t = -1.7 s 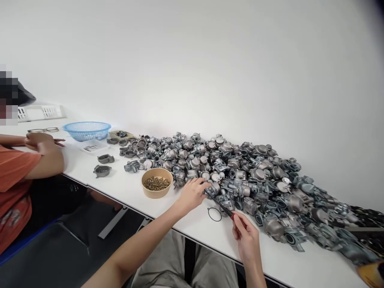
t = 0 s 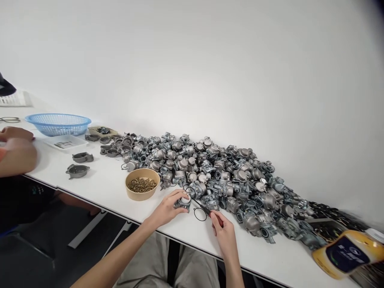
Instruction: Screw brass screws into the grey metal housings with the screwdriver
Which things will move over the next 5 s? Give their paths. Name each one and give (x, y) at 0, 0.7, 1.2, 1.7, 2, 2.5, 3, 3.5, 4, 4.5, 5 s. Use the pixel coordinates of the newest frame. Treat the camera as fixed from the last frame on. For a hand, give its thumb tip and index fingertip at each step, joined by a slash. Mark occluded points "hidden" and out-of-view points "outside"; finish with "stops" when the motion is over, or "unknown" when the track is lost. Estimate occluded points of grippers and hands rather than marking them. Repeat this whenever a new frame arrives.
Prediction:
red-handled screwdriver: (209, 213) (208, 213) (208, 214) (208, 214) (208, 213) (208, 214) (209, 213) (206, 212) (207, 213) (201, 214) (200, 214)
grey metal bowl cover: hidden hidden hidden hidden hidden hidden hidden hidden hidden (131, 167) (196, 210)
left hand: (188, 210)/(188, 201) (186, 213)/(188, 203) (186, 216)/(179, 204) (182, 215)/(182, 206) (183, 212)/(184, 202) (178, 202)/(179, 198) (137, 162)/(138, 159) (118, 156)/(114, 155) (120, 154)/(113, 155) (134, 177)/(132, 172) (193, 227)/(185, 227)
right hand: (212, 213)/(209, 212) (210, 213)/(208, 213) (211, 214)/(208, 213) (211, 214)/(208, 213) (211, 214)/(208, 213) (211, 213)/(209, 213) (211, 214)/(209, 211) (208, 215)/(207, 211) (208, 216)/(208, 212) (203, 220)/(203, 213) (195, 224)/(200, 197)

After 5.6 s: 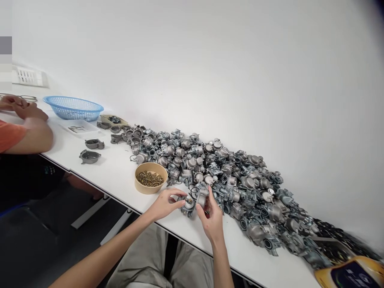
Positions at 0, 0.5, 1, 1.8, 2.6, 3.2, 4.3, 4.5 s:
grey metal bowl cover: (202, 198) (193, 198) (190, 199) (192, 203) stops
brass screw: hidden hidden hidden hidden (156, 169) (171, 178) (185, 204) (187, 204)
left hand: (185, 201)/(188, 196) (184, 202)/(186, 197) (179, 199)/(180, 194) (155, 174)/(157, 177) (154, 169)/(157, 169) (170, 179)/(170, 178) (183, 203)/(187, 206) (184, 204)/(189, 207)
right hand: (199, 203)/(210, 186) (190, 202)/(197, 184) (188, 207)/(192, 192) (204, 209)/(201, 200) (204, 209)/(201, 201) (204, 214)/(202, 208) (200, 199)/(198, 197) (199, 200)/(197, 197)

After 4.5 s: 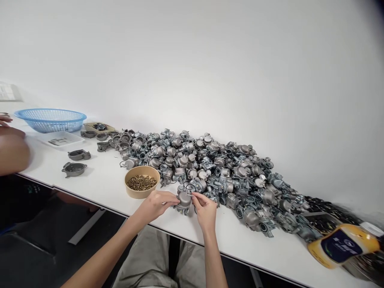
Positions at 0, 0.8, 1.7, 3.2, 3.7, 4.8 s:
red-handled screwdriver: (203, 213) (203, 213) (203, 213) (219, 209) (219, 218) (216, 217)
grey metal bowl cover: (185, 198) (185, 198) (184, 202) (183, 205) stops
left hand: (177, 202)/(182, 204) (177, 200)/(180, 198) (186, 215)/(184, 191) (186, 219)/(185, 199) (182, 217)/(184, 199) (182, 218)/(186, 197)
right hand: (192, 196)/(191, 194) (195, 200)/(192, 198) (195, 205)/(191, 204) (227, 208)/(226, 207) (227, 214)/(231, 216) (221, 213)/(225, 210)

